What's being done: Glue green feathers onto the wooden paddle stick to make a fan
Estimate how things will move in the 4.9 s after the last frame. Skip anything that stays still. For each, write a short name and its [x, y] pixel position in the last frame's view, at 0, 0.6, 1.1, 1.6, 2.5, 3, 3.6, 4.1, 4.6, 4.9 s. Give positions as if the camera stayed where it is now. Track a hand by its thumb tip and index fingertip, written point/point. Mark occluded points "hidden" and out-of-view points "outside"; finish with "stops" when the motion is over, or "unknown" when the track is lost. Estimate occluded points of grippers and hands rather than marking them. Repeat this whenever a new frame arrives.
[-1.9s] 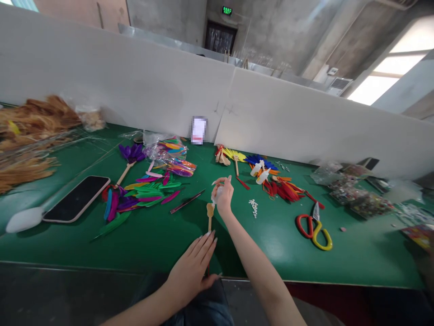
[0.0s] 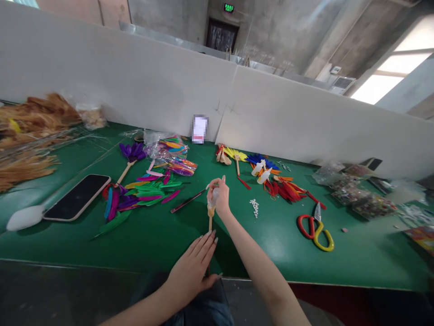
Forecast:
small white glue bottle: [215, 195] [221, 191] [222, 194] [218, 199] [222, 195] [226, 177] [226, 188] [218, 194] [216, 196] [220, 196]
right hand: [223, 178]/[211, 188] [231, 176]/[218, 183] [231, 178]/[217, 185] [230, 182]/[216, 190] [230, 180]/[216, 189] [244, 160]/[223, 168] [243, 171]/[227, 178] [225, 178]/[215, 185] [227, 179]/[215, 185] [234, 178]/[222, 185]

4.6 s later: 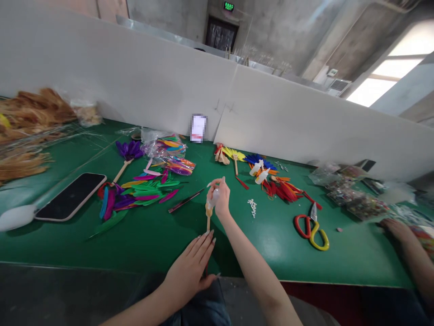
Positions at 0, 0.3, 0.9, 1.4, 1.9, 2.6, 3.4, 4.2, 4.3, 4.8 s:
small white glue bottle: [215, 196] [219, 196] [240, 196] [230, 184] [240, 187] [226, 186] stops
left hand: [212, 273]/[217, 241] [213, 273]/[217, 241] [225, 219]/[231, 211] [234, 188]/[233, 183] [228, 180]/[238, 175] [180, 115]/[195, 128] [219, 161]/[226, 152] [223, 141]/[240, 147] [223, 140]/[242, 149] [207, 147]/[231, 156]
right hand: [226, 179]/[214, 185] [233, 178]/[221, 184] [267, 187]/[254, 188] [250, 200]/[250, 197] [224, 194]/[225, 183] [219, 190]/[221, 186] [233, 159]/[228, 167] [216, 187]/[208, 173] [216, 186]/[209, 176] [247, 185]/[242, 182]

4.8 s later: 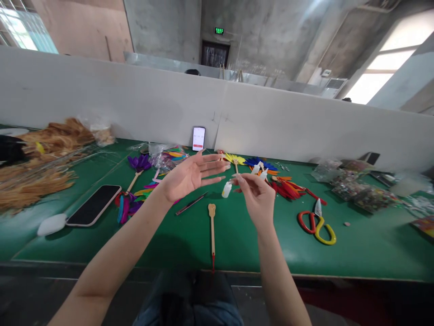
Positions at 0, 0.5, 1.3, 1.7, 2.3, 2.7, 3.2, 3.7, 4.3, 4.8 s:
left hand: [202, 151]/[222, 156] [187, 169]/[215, 173] [186, 196]/[220, 196] [209, 228]/[208, 198] [193, 230]/[199, 212] [193, 227]/[199, 213] [222, 255]/[221, 228] [217, 253]/[216, 230] stops
right hand: [238, 179]/[234, 177] [226, 193]/[221, 194] [236, 201]/[229, 203] [234, 212]/[226, 204] [230, 213]/[228, 217] [236, 210]/[231, 216] [234, 207]/[227, 205] [216, 213]/[215, 202] [242, 216]/[238, 220] [219, 212]/[215, 202]

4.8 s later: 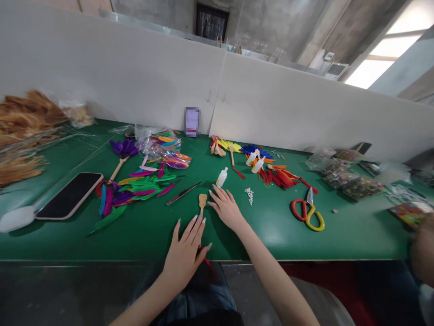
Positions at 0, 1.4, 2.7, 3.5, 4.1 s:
right hand: [212, 202]/[208, 192] [213, 205]/[211, 195] [207, 202]/[209, 191] [207, 212]/[212, 196] [201, 209]/[210, 192]

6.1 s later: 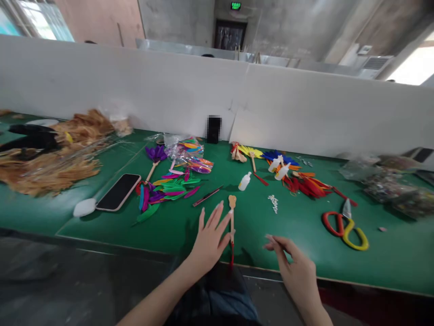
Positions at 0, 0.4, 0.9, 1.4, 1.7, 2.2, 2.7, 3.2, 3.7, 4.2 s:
green feather: hidden hidden hidden hidden hidden hidden [219, 200] [220, 218] [213, 201] [217, 185]
left hand: [230, 231]/[232, 212] [165, 185]/[165, 180] [177, 184]/[175, 182] [190, 180]/[191, 176] [189, 172]/[191, 170] [190, 163]/[189, 165] [218, 170]/[234, 177] [217, 209]/[220, 239] [225, 206]/[222, 216] [228, 187]/[222, 199]
right hand: [272, 241]/[267, 239] [267, 231]/[263, 235] [257, 218]/[253, 226] [259, 216]/[252, 230] [256, 216]/[251, 228] [254, 219]/[251, 231] [232, 220]/[228, 210] [231, 223]/[224, 227] [251, 225]/[248, 207] [242, 218]/[243, 199]

